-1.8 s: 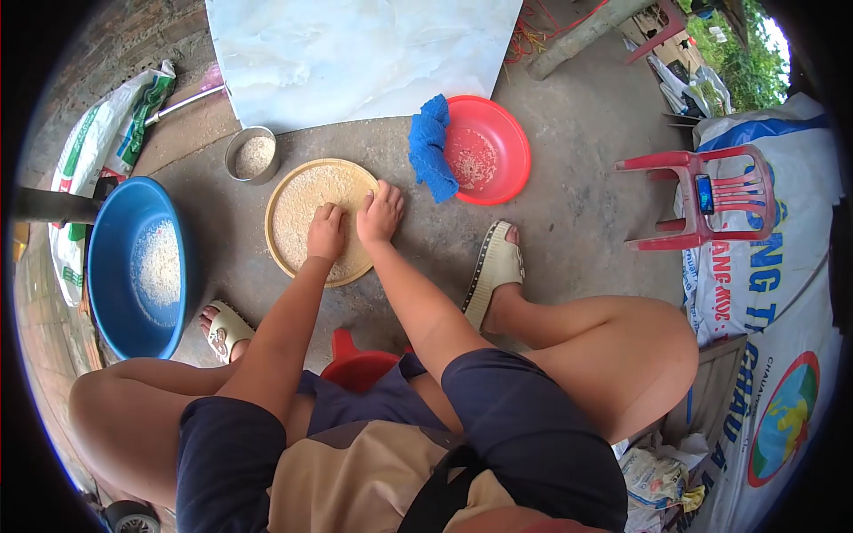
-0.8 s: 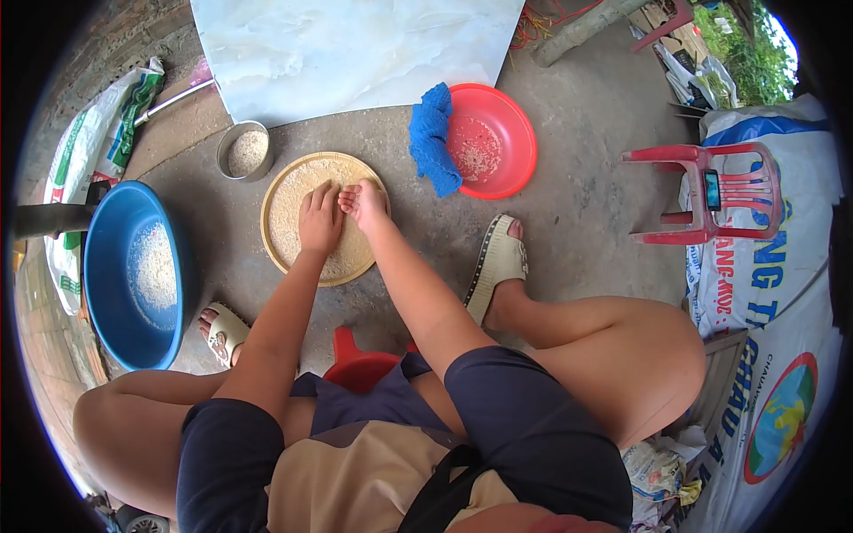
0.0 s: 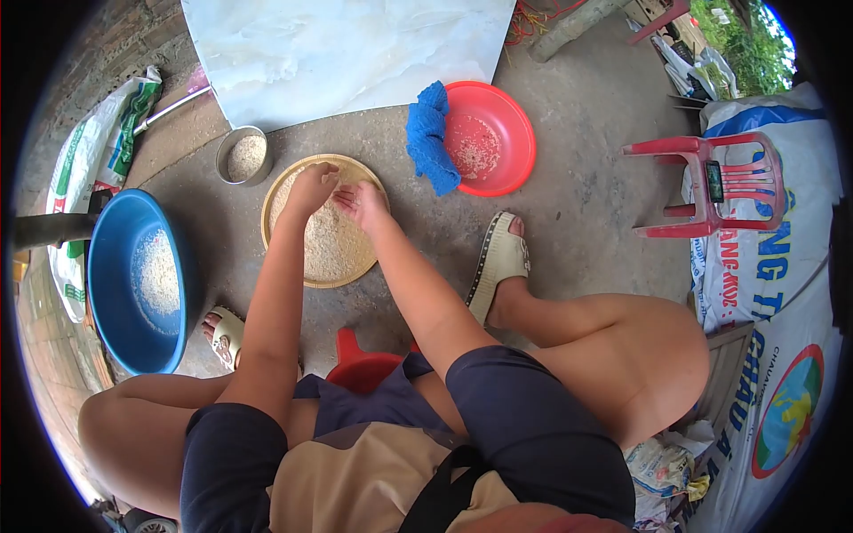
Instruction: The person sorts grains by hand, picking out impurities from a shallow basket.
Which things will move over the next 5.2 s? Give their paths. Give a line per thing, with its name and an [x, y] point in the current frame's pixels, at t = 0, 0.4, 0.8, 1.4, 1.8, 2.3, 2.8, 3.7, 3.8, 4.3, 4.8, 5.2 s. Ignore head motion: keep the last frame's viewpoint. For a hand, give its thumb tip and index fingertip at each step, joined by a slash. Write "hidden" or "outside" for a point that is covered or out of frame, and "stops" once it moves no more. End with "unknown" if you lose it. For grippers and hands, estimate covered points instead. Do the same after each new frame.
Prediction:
small handful of picked grains: [350, 203] hidden hidden hidden hidden hidden [203, 118] [251, 176] [250, 178] [247, 175] [243, 173] [237, 176]
left hand: [337, 181]/[335, 173] [341, 215]/[335, 191] [335, 208]/[336, 204] [337, 167]/[336, 164] [330, 44]/[355, 41] unknown
right hand: [358, 181]/[342, 186] [360, 180]/[358, 193] [361, 180]/[355, 192] [364, 177]/[358, 184] [330, 34]/[333, 51] unknown

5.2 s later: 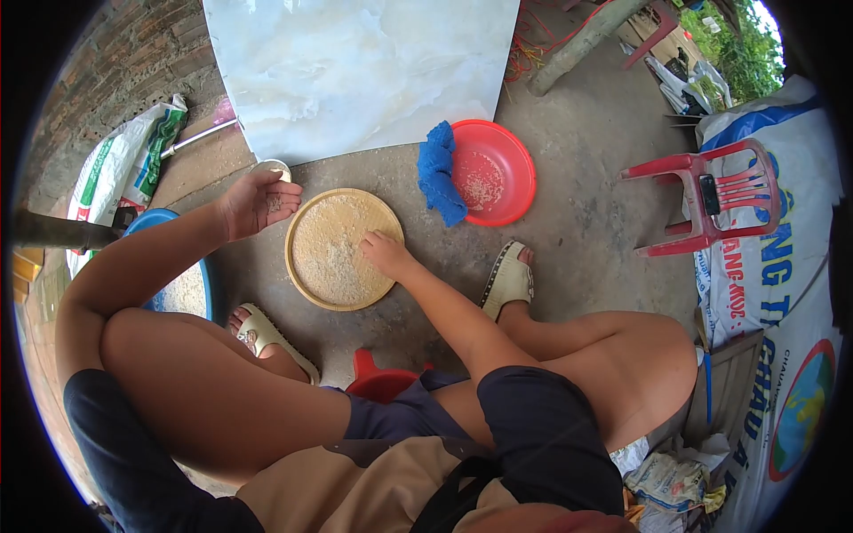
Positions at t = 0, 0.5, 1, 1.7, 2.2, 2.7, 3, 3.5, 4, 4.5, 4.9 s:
small handful of picked grains: [272, 204] [274, 208] [275, 207] [277, 205] [274, 204] [269, 206] [273, 205] [306, 212] [313, 220] stops
left hand: [279, 173]/[295, 189] [280, 175]/[299, 194] [291, 175]/[306, 186] [286, 180]/[300, 196] [285, 180]/[299, 196] [277, 176]/[294, 196] [283, 171]/[301, 186] [301, 184]/[312, 199] [309, 191]/[316, 200] [319, 191]/[327, 202] [317, 200]/[326, 200]
right hand: [369, 257]/[366, 249] [353, 198]/[355, 197] [289, 201]/[288, 191] [371, 249]/[368, 244] [371, 248]/[368, 242] [338, 176]/[341, 173] [293, 198]/[293, 196] [322, 192]/[303, 201] [312, 194]/[300, 193] stops

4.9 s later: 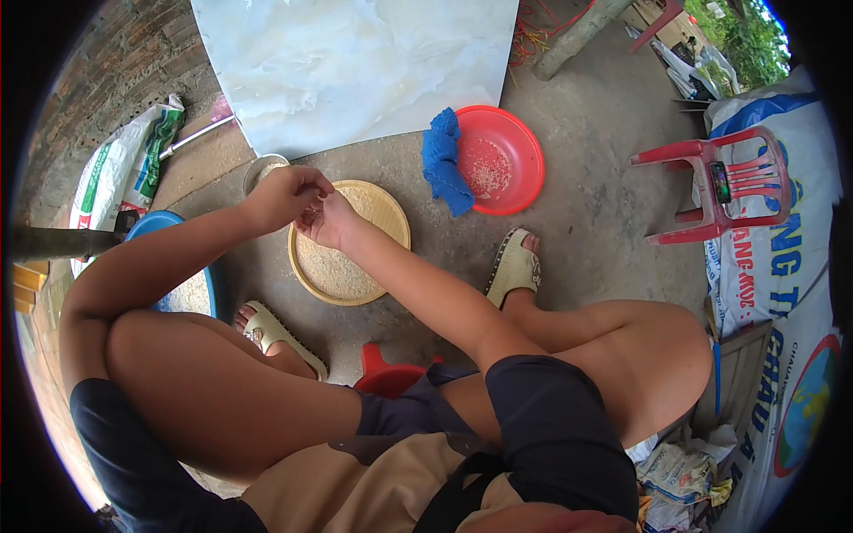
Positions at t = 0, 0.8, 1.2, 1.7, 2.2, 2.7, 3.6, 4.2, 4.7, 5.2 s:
small handful of picked grains: [315, 215] [334, 224] [356, 225] [348, 216] [289, 185] hidden hidden hidden hidden hidden
left hand: [316, 196]/[325, 195] [294, 176]/[283, 197] [283, 188]/[282, 194] [291, 201]/[284, 218] [279, 197]/[282, 208] [280, 184]/[285, 197] [447, 465]/[423, 466] outside [285, 46]/outside [363, 121]/[371, 20]
right hand: [314, 189]/[302, 189] [327, 199]/[340, 210] [353, 206]/[360, 213] [348, 200]/[342, 203] [290, 171]/[281, 174] [274, 151]/[268, 174] [329, 180]/[322, 188] [363, 153]/[367, 146] [302, 108]/outside [323, 203]/[380, 68]

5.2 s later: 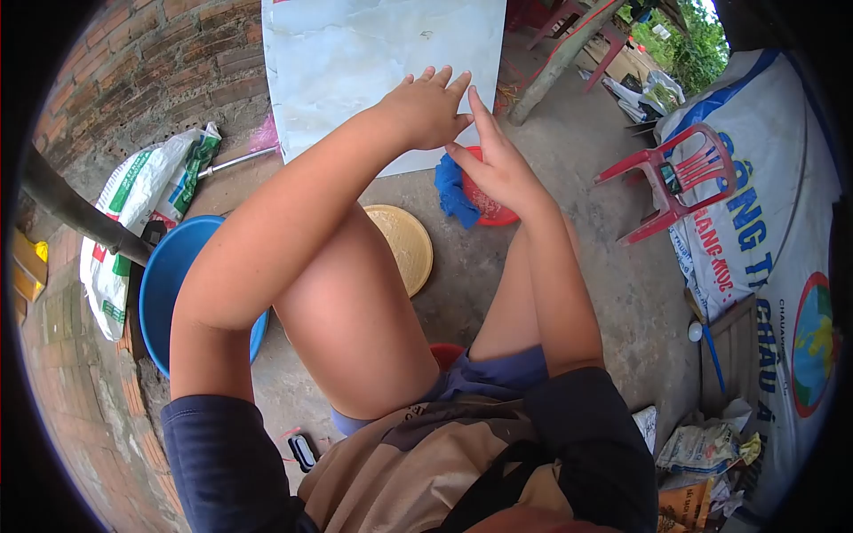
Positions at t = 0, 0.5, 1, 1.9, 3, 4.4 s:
left hand: [467, 115]/[464, 74] [397, 139]/[397, 94] [411, 195]/[406, 167] [384, 241]/[383, 238] [387, 255]/[378, 244] [408, 208]/[407, 206]
right hand: [453, 146]/[476, 94] [425, 196]/[424, 194] [423, 201]/[410, 214] [402, 213]/[392, 225] [406, 216]/[396, 216] [399, 215]/[392, 216]

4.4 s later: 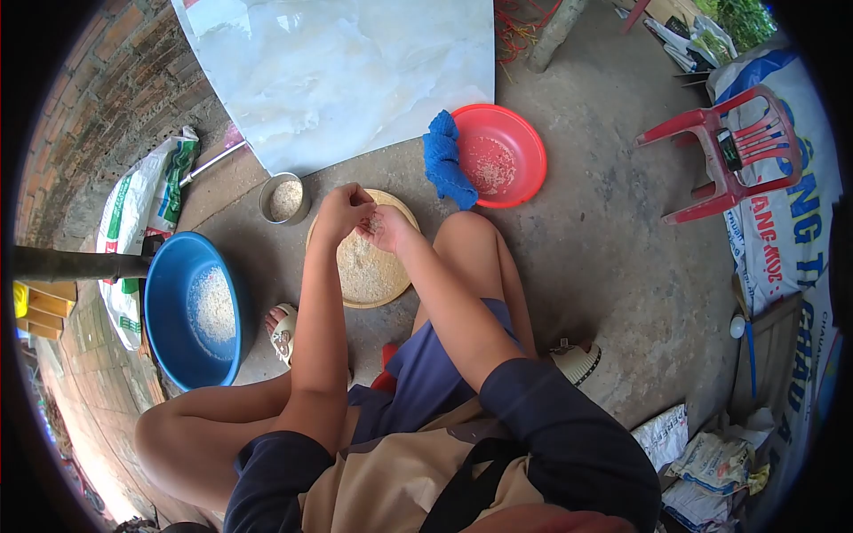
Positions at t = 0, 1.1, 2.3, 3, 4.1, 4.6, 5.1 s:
left hand: [368, 207]/[368, 204] [373, 251]/[369, 246] [367, 198]/[365, 188] [383, 251]/[376, 245] [376, 209]/[379, 206] [372, 205]/[375, 200] [372, 207]/[371, 198]

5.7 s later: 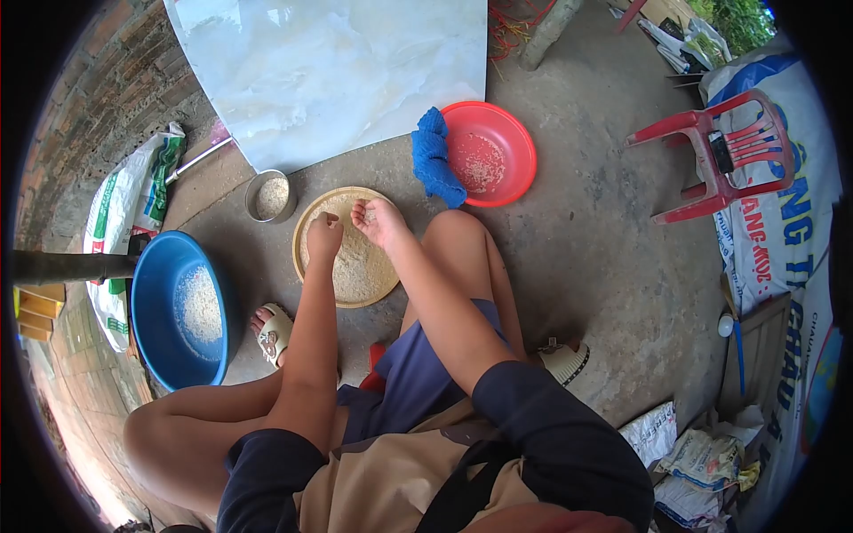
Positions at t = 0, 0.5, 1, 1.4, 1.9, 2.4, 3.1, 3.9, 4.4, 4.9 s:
left hand: [337, 224]/[334, 218] [362, 249]/[350, 234] [356, 242]/[355, 239] [342, 216]/[341, 214] [355, 202]/[361, 196] [363, 236]/[346, 212] [346, 246]/[344, 245] [301, 189]/[306, 217] [295, 182]/[302, 213] [298, 193]/[311, 209]

